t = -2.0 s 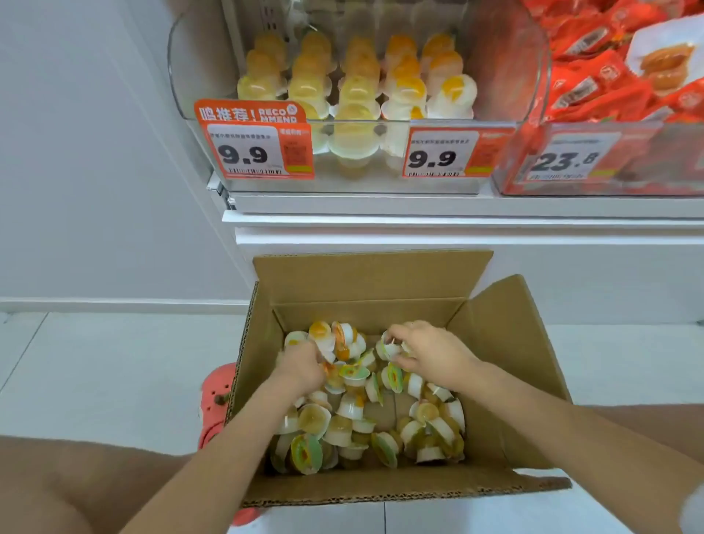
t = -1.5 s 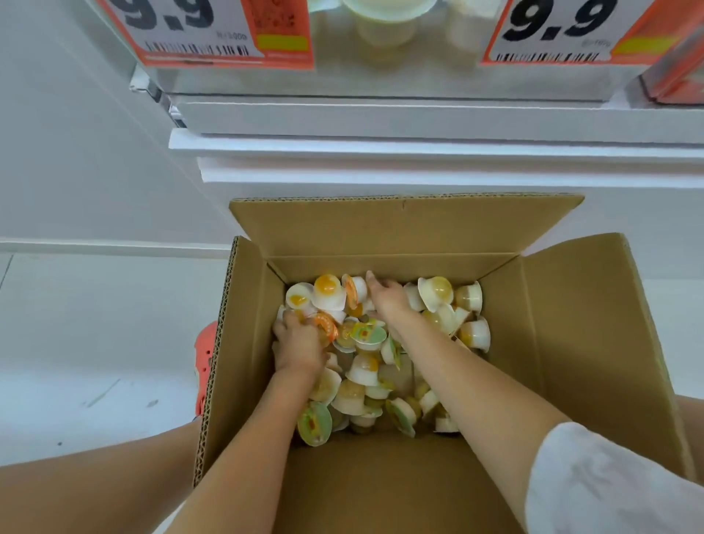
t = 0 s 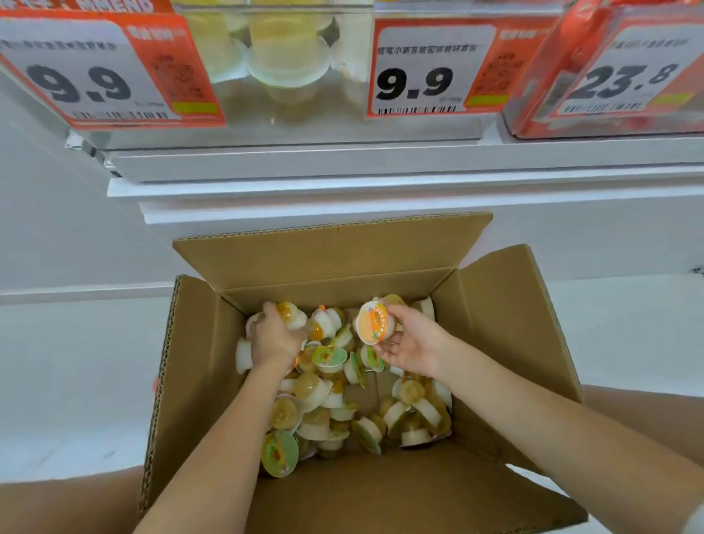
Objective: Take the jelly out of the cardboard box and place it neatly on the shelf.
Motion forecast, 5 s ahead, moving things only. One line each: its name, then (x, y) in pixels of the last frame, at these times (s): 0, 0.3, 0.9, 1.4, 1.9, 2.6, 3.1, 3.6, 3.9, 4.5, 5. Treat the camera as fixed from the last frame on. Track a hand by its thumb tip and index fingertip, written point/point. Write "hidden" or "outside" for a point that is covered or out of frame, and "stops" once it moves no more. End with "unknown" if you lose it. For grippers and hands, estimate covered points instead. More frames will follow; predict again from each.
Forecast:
orange-lidded white jelly cup: (374, 322) (380, 323) (367, 327) (395, 282) hidden outside (457, 12) (464, 9) stops
orange-lidded white jelly cup: (289, 315) (295, 312) (334, 324) (328, 313) outside hidden hidden hidden hidden hidden hidden
green-lidded yellow jelly cup: hidden hidden hidden hidden hidden hidden hidden hidden hidden (316, 393) (305, 267)
left hand: (308, 323)/(278, 315) (289, 296)/(295, 310) (327, 313)/(342, 318) (356, 292)/(390, 279) outside/(332, 73) (274, 92)/(267, 87) (274, 110)/(269, 97) (293, 230)/(285, 218) (275, 360)/(284, 348) (329, 397)/(314, 371) (290, 246)/(327, 266)
right hand: (379, 309)/(373, 317) (385, 311)/(377, 320) (356, 316)/(358, 302) (356, 350)/(337, 236) unknown

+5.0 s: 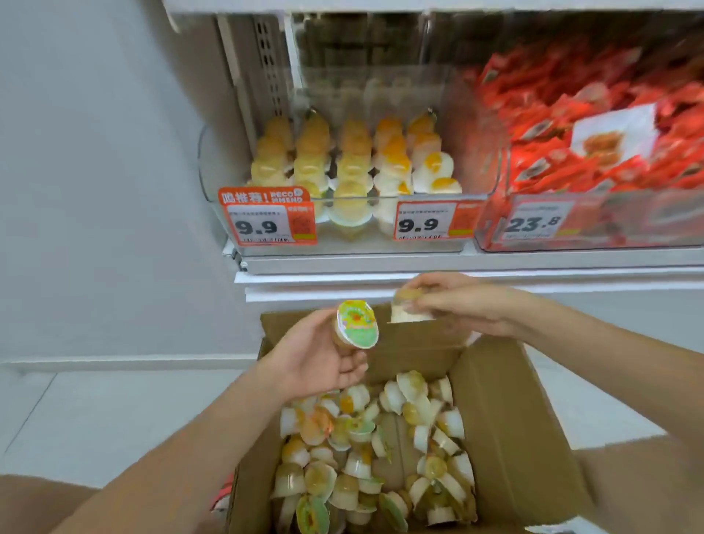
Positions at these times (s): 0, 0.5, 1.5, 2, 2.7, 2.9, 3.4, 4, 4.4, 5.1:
green-lidded yellow jelly cup: (410, 305) (403, 247) (294, 90) (293, 126) stops
green-lidded yellow jelly cup: (355, 325) (372, 272) (287, 113) hidden hidden hidden hidden hidden hidden hidden
green-lidded yellow jelly cup: hidden hidden hidden hidden (380, 507) (380, 507) (385, 483) (391, 456) (429, 232) (410, 239)
green-lidded yellow jelly cup: hidden hidden hidden hidden hidden hidden hidden (340, 429) (365, 284) (375, 266)
left hand: (348, 311)/(368, 325) (383, 228)/(409, 256) (268, 234)/(254, 213) (272, 235)/(250, 204) (321, 353)/(315, 344) (314, 433)/(323, 423) (315, 489)/(334, 460) (334, 411)/(347, 416) (360, 255)/(386, 266) (386, 223)/(417, 233)
right hand: (398, 308)/(394, 298) (392, 281)/(384, 228) (274, 115)/(286, 70) (288, 151)/(278, 116) (392, 321)/(392, 310) (429, 411)/(421, 400) (401, 496)/(366, 489) (390, 466)/(383, 437) (418, 261)/(405, 214) (389, 292)/(370, 219)

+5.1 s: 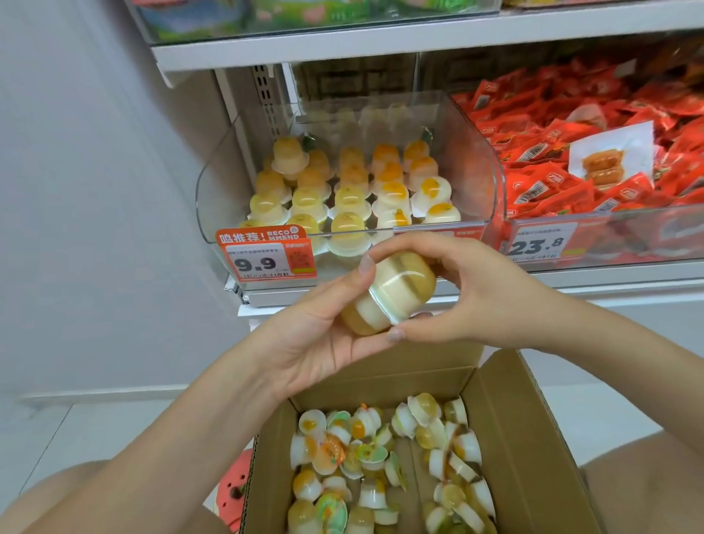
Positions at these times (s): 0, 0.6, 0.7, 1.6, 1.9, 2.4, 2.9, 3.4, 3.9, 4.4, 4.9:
green-lidded yellow jelly cup: (405, 281) (285, 142) (275, 149) (283, 177) stops
green-lidded yellow jelly cup: (370, 310) (281, 166) (276, 173) hidden hidden hidden hidden hidden hidden hidden hidden
green-lidded yellow jelly cup: hidden hidden hidden (418, 406) (418, 406) (418, 406) (416, 402) (400, 369) (390, 250) (400, 261) (408, 276)
green-lidded yellow jelly cup: hidden hidden hidden (372, 454) (372, 454) (372, 454) (376, 457) (371, 392) (340, 257) (380, 300) (373, 307)
left hand: (378, 267)/(412, 273) (271, 269)/(267, 265) (271, 267)/(267, 266) (282, 320)/(292, 315) (320, 417)/(331, 411) (376, 471)/(368, 462) (389, 464)/(359, 448) (386, 416)/(361, 378) (366, 271)/(368, 250) (380, 276)/(414, 277) (385, 279)/(406, 285)
right hand: (387, 333)/(364, 257) (270, 171)/(284, 117) (267, 179)/(273, 123) (346, 228)/(341, 216) (416, 408)/(404, 400) (440, 458)/(426, 435) (413, 417)/(412, 394) (396, 368)/(392, 351) (388, 268)/(374, 220) (397, 277)/(377, 233) (394, 320)/(372, 260)

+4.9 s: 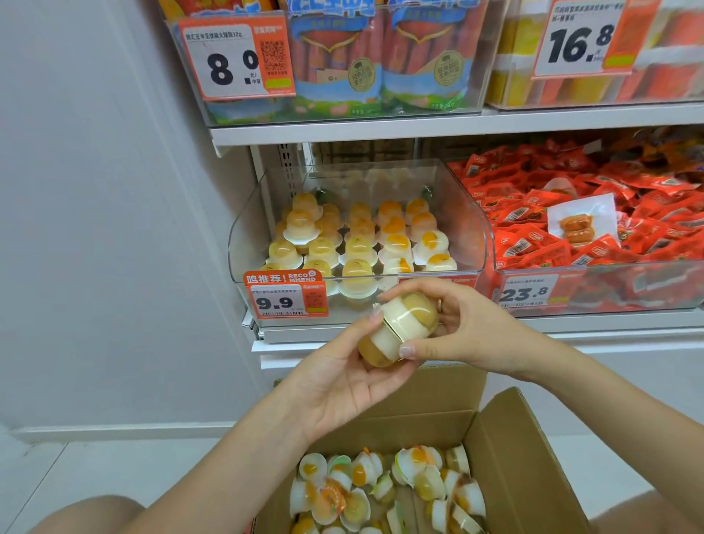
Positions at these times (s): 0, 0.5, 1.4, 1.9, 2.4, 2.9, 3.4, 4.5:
green-lidded yellow jelly cup: (412, 315) (346, 207) (294, 246) stops
green-lidded yellow jelly cup: (382, 342) (328, 226) hidden hidden hidden hidden hidden hidden
green-lidded yellow jelly cup: hidden hidden hidden hidden hidden hidden (426, 465) (379, 339)
green-lidded yellow jelly cup: hidden hidden hidden hidden hidden outside (350, 480) (355, 361)
left hand: (393, 318)/(410, 324) (288, 293)/(299, 307) (294, 295)/(293, 293) (363, 413)/(360, 406) outside outside (341, 463)/(361, 495) (358, 317)/(388, 337)
right hand: (400, 353)/(382, 301) (326, 231)/(333, 192) (294, 271)/(277, 232) (426, 353)/(419, 348) (451, 522)/(438, 501) (442, 499)/(415, 467) (440, 477)/(420, 447) (383, 352)/(376, 317)

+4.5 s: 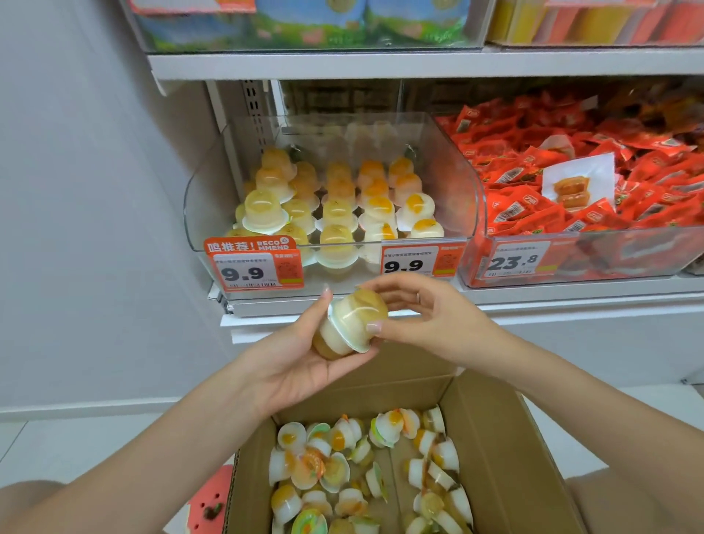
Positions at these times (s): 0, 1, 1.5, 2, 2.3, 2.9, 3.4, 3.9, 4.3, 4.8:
green-lidded yellow jelly cup: (361, 314) (343, 145) (317, 164) stops
green-lidded yellow jelly cup: (333, 338) (328, 164) hidden hidden hidden hidden hidden hidden hidden hidden
green-lidded yellow jelly cup: hidden hidden hidden hidden hidden hidden (375, 491) (378, 473) (421, 286) (396, 270)
green-lidded yellow jelly cup: hidden hidden hidden hidden hidden hidden outside (330, 473) (349, 323) (363, 301)
left hand: (337, 291)/(370, 311) (278, 278)/(272, 265) (281, 267)/(272, 248) (284, 285)/(273, 254) (310, 345)/(304, 319) (340, 533)/(351, 503) (358, 531)/(350, 518) (327, 455)/(330, 469) (349, 296)/(358, 322) (383, 269)/(402, 272)
right hand: (365, 329)/(357, 290) (315, 155)/(340, 134) (313, 190)/(313, 162) (340, 175)/(330, 153) (403, 345)/(395, 344) (395, 481)/(371, 467) (377, 505)/(373, 467) (364, 452)/(368, 457) (406, 257)/(409, 263) (367, 297)/(359, 243)

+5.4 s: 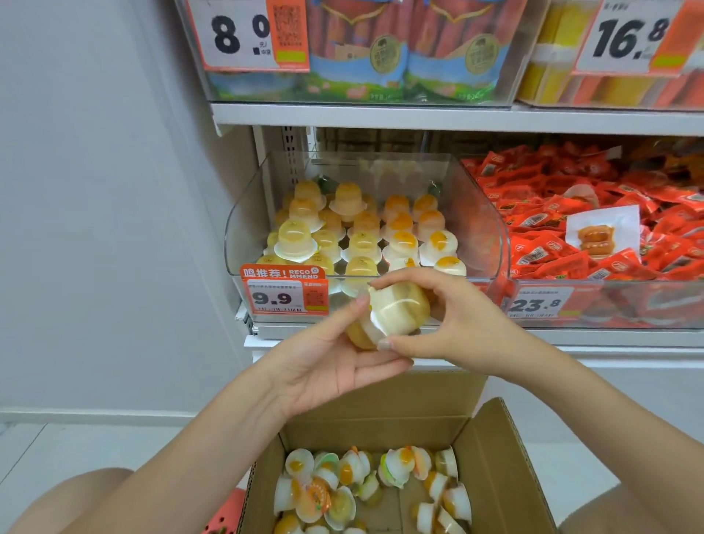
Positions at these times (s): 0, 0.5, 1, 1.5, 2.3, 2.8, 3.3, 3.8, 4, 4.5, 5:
green-lidded yellow jelly cup: (400, 307) (344, 201) (344, 216) stops
green-lidded yellow jelly cup: (368, 329) (339, 221) hidden hidden hidden hidden hidden hidden hidden hidden hidden
green-lidded yellow jelly cup: outside outside outside outside outside outside (378, 524) (414, 359) (405, 327) (397, 329) (384, 316)
green-lidded yellow jelly cup: hidden hidden hidden outside outside outside (350, 503) (373, 375) (381, 353) (373, 352) (361, 343)
left hand: (384, 292)/(409, 307) (312, 306)/(296, 289) (313, 307)/(297, 287) (325, 360)/(325, 351) outside/(309, 513) outside/(298, 533) outside/(346, 491) (401, 405)/(390, 350) (431, 389)/(392, 311) (415, 369)/(377, 296) (398, 352)/(368, 288)
right hand: (377, 344)/(369, 286) (334, 225)/(347, 181) (339, 241)/(344, 196) (416, 295)/(411, 282) outside outside outside/(374, 512) (409, 380)/(403, 342) (405, 345)/(401, 305) (404, 343)/(388, 310) (364, 351)/(367, 304)

